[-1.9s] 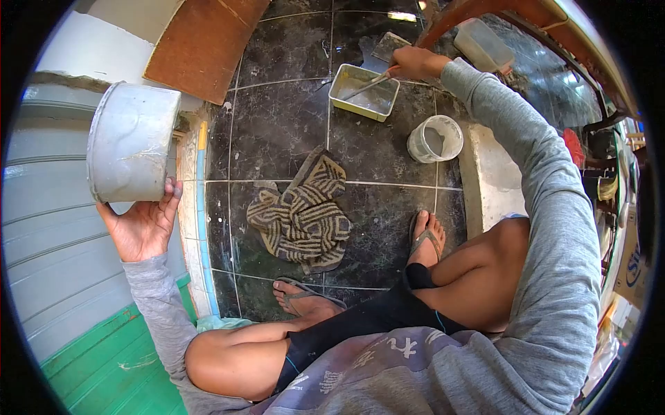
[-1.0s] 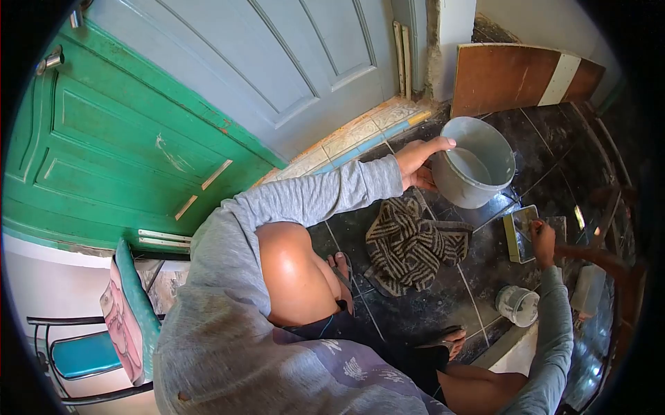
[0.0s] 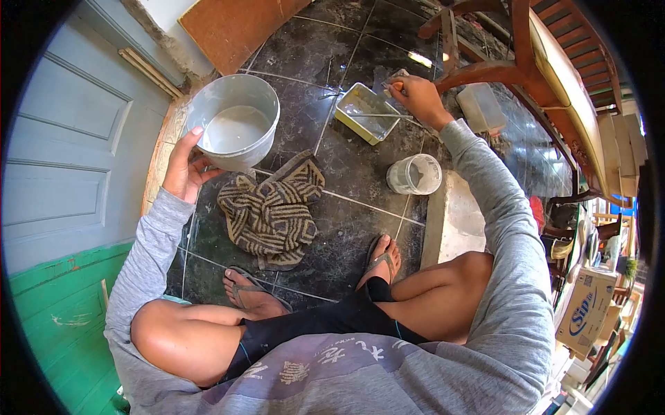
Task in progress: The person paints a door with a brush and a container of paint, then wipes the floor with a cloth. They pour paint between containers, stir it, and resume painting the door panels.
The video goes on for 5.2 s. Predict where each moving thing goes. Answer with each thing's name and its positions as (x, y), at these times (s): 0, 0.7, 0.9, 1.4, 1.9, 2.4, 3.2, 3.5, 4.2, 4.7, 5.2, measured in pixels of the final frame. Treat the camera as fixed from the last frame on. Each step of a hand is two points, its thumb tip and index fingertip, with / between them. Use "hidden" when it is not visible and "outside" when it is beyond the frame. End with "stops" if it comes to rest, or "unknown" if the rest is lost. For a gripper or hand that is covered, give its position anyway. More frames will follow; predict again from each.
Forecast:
round grey plastic paint container: (234, 121) (222, 118) (223, 118) (238, 110) (235, 112) (231, 112) (235, 116) (240, 115) (256, 135) (180, 146) (116, 192)
paintbrush with orange-tipped handle: (393, 88) (377, 100) (414, 91) (488, 197) (490, 194) (481, 183) (505, 208) (477, 206) (272, 129) (184, 159) (126, 168)
left hand: (195, 129)/(206, 130) (185, 129)/(193, 129) (185, 130)/(194, 131) (198, 115)/(208, 118) (194, 114)/(204, 118) (192, 114)/(201, 118) (196, 119)/(206, 120) (202, 118)/(215, 118) (231, 154)/(210, 121) (173, 172)/(147, 155) (124, 213)/(104, 216)
right hand: (391, 87)/(394, 84) (374, 101)/(377, 98) (429, 86)/(426, 88) (502, 197)/(500, 200) (495, 190)/(492, 195) (489, 181)/(484, 182) (505, 208)/(506, 208) (486, 207)/(484, 207) (284, 141)/(286, 131) (183, 159)/(188, 154) (125, 157)/(129, 158)

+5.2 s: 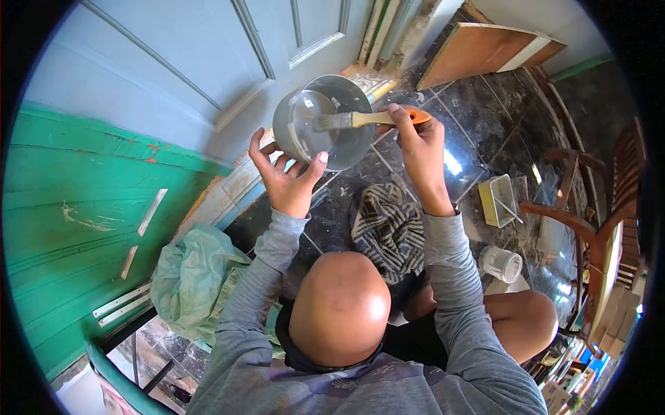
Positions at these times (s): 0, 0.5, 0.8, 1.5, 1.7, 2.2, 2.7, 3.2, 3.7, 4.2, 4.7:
round grey plastic paint container: (322, 123) (263, 142) (239, 168) (214, 186) (210, 192) (188, 201) (166, 227) (158, 232) (147, 236) stops
paintbrush with orange-tipped handle: (372, 118) (311, 112) (318, 131) (294, 150) (305, 139) (324, 124) (291, 95) (270, 95) (255, 109) (243, 104) (223, 105)
left hand: (326, 158)/(263, 131) (264, 178)/(205, 177) (244, 201)/(200, 209) (222, 221)/(179, 229) (215, 226)/(182, 232) (192, 238)/(171, 244) (170, 266)/(156, 265) (161, 270)/(150, 270) (149, 275)/(143, 272) stops
right hand: (391, 111)/(382, 112) (334, 95)/(322, 102) (338, 117)/(328, 123) (315, 126)/(305, 136) (329, 123)/(318, 130) (342, 117)/(325, 118) (308, 91)/(299, 90) (288, 90)/(281, 91) (271, 107)/(264, 106) (261, 108)/(253, 105) (242, 112)/(235, 109)

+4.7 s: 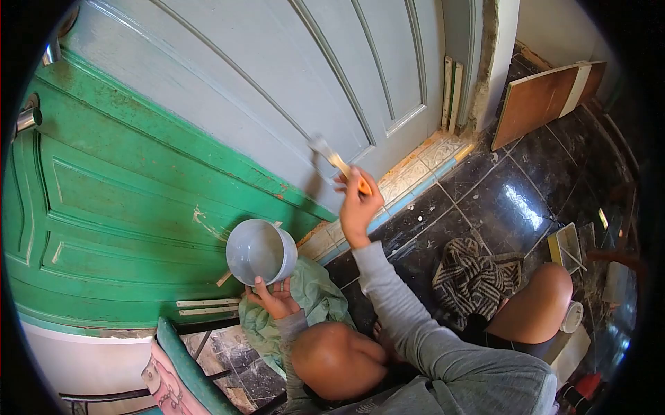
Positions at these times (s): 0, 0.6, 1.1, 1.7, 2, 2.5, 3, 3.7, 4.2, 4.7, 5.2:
round grey plastic paint container: (261, 253) (261, 256) (260, 254) (257, 247) (252, 247) (250, 245) (251, 246) (247, 248) (246, 248) (249, 251) (250, 254)
paintbrush with orange-tipped handle: (341, 165) (352, 184) (364, 176) (375, 141) outside outside outside outside outside outside outside
right hand: (355, 172)/(350, 168) (360, 182)/(355, 179) (374, 173)/(368, 172) (386, 137)/(378, 137) outside outside outside outside outside outside outside

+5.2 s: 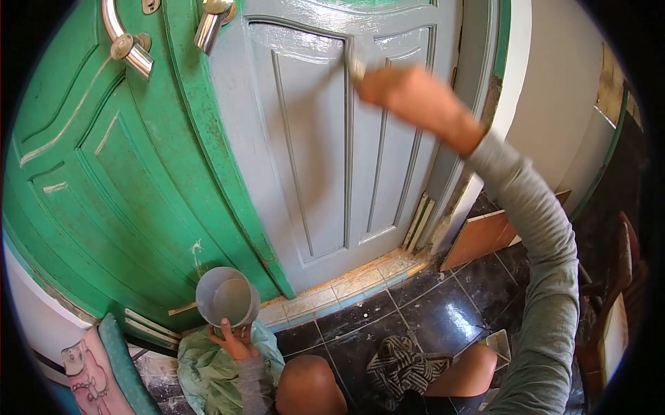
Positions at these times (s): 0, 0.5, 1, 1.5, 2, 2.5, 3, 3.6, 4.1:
round grey plastic paint container: (228, 298) (225, 303) (229, 305) (230, 307) (236, 306) (244, 311) (260, 309) (325, 312) (317, 311)
paintbrush with orange-tipped handle: (359, 71) (331, 42) (325, 44) (325, 53) (339, 123) (347, 240) (344, 201) (333, 311) (359, 291)
left hand: (222, 321)/(211, 322) (220, 325)/(211, 325) (224, 327)/(214, 326) (226, 330)/(214, 328) (231, 330)/(219, 327) (237, 333)/(225, 329) (253, 330)/(239, 326) (316, 330)/(287, 316) (309, 330)/(282, 319)
right hand: (370, 95)/(365, 88) (339, 63)/(345, 58) (338, 55)/(343, 49) (335, 71)/(336, 65) (344, 131)/(341, 126) (346, 255)/(350, 252) (346, 222)/(346, 218) (340, 320)/(342, 315) (369, 281)/(365, 285)

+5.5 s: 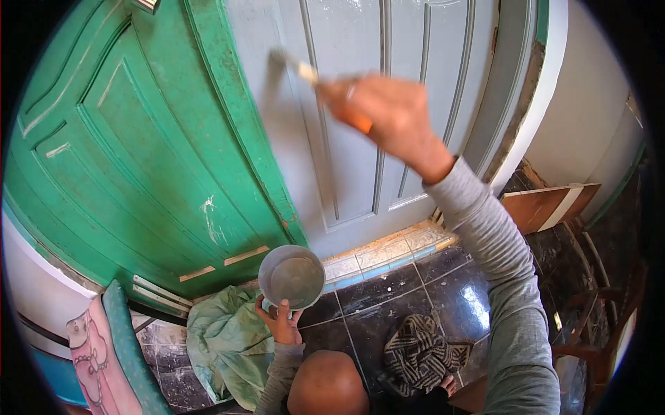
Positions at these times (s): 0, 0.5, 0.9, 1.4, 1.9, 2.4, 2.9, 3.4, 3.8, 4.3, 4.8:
round grey plastic paint container: (292, 278) (274, 278) (269, 279) (269, 278) (271, 280) (270, 279) (278, 277) stops
paintbrush with orange-tipped handle: (320, 87) outside (302, 110) (316, 181) (318, 185) (319, 126) (311, 45) (291, 3) (316, 102) (300, 111) (302, 102)
left hand: (284, 302)/(263, 295) (266, 302)/(246, 297) (262, 304)/(243, 299) (263, 303)/(243, 298) (263, 304)/(244, 298) (262, 303)/(244, 298) (270, 300)/(251, 294) stops
right hand: (334, 105)/(334, 98) outside (317, 111)/(322, 109) (340, 190)/(341, 187) (331, 200)/(332, 199) (337, 148)/(340, 146) (329, 79)/(332, 77) (301, 15)/(300, 8) (319, 108)/(327, 101) (318, 117)/(322, 114) (307, 102)/(314, 98)

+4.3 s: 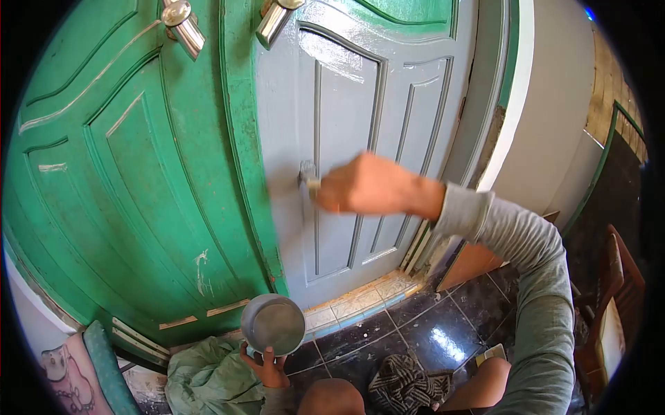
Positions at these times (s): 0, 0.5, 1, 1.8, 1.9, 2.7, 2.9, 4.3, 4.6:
paintbrush with orange-tipped handle: (314, 186) (318, 179) (324, 163) (349, 50) (330, 131) (341, 200) (362, 83) (392, 67) (376, 45)
right hand: (328, 193)/(332, 190) (321, 179)/(328, 177) (327, 170)/(337, 169) (347, 52)/(353, 60) (330, 148)/(340, 153) (345, 200)/(344, 200) (365, 82)/(369, 97) (402, 69)/(399, 80) (383, 53)/(381, 65)

